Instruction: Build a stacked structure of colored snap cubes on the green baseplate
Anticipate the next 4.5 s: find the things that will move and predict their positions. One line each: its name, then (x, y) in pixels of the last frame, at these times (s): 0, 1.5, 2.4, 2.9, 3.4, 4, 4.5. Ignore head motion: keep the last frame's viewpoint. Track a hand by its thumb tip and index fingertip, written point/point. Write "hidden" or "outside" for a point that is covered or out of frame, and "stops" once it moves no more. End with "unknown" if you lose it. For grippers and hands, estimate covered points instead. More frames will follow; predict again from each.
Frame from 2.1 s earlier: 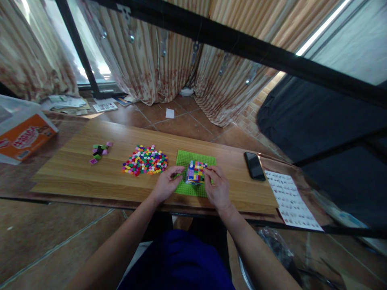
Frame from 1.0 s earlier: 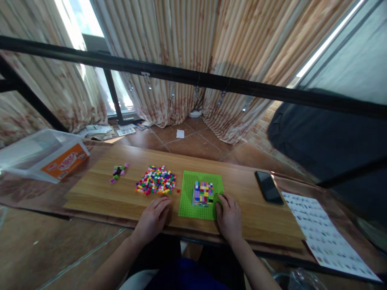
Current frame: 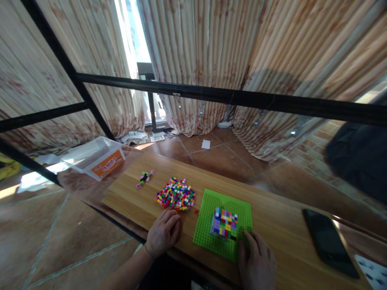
left hand: (178, 223)/(183, 220) (180, 219)/(182, 220) (205, 210)/(210, 215) (171, 185)/(174, 184) (176, 193)/(180, 192) (191, 199)/(194, 200) (195, 202)/(194, 207)
right hand: (242, 245)/(244, 235) (251, 236)/(247, 226) (239, 186)/(239, 186) (226, 201)/(224, 193) (190, 217)/(188, 213) (192, 212)/(190, 212) (195, 208)/(192, 206)

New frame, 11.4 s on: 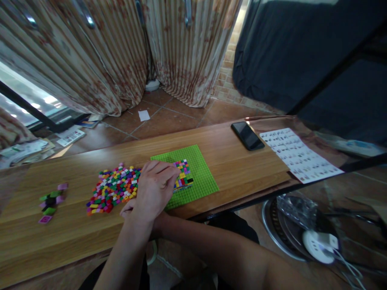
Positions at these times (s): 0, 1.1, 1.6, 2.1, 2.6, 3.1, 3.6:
left hand: (178, 173)/(181, 176) (179, 175)/(180, 178) (179, 176)/(181, 180) (146, 171)/(150, 168) (138, 183)/(141, 182) (141, 182)/(145, 181) (143, 179)/(147, 174)

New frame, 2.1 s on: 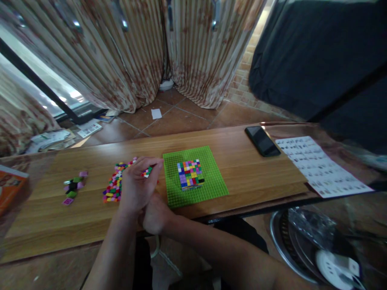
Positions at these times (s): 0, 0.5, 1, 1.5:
left hand: (160, 166)/(164, 164) (150, 177)/(153, 177) (153, 177)/(157, 176) (155, 175)/(159, 170)
right hand: (130, 212)/(130, 210) (135, 218)/(131, 218) (136, 220)/(134, 221) (136, 221)/(135, 222)

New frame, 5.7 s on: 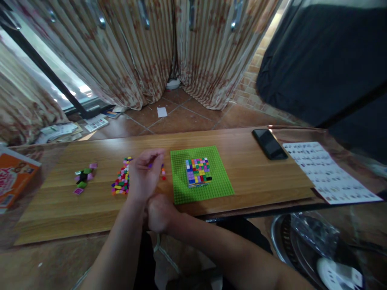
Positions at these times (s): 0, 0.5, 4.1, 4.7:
left hand: (163, 157)/(166, 154) (155, 176)/(160, 176) (172, 163)/(175, 165) (163, 170)/(164, 167)

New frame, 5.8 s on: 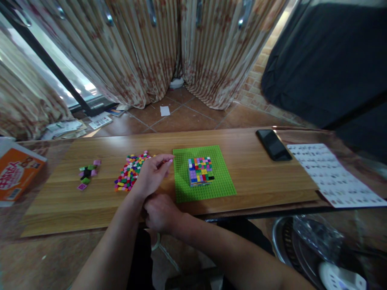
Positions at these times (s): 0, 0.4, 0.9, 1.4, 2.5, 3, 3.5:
small orange brick: hidden hidden hidden hidden (157, 153) (158, 175) (161, 171)
left hand: (173, 162)/(175, 160) (169, 161)/(171, 160) (172, 161)/(172, 159) (168, 158)/(168, 157) (158, 154)/(158, 154) (155, 174)/(158, 171) (161, 171)/(164, 168)
right hand: (144, 215)/(143, 214) (144, 213)/(143, 213) (144, 215)/(143, 213) (144, 214)/(144, 214) (139, 210)/(140, 210) (159, 169)/(152, 183) (162, 169)/(159, 177)

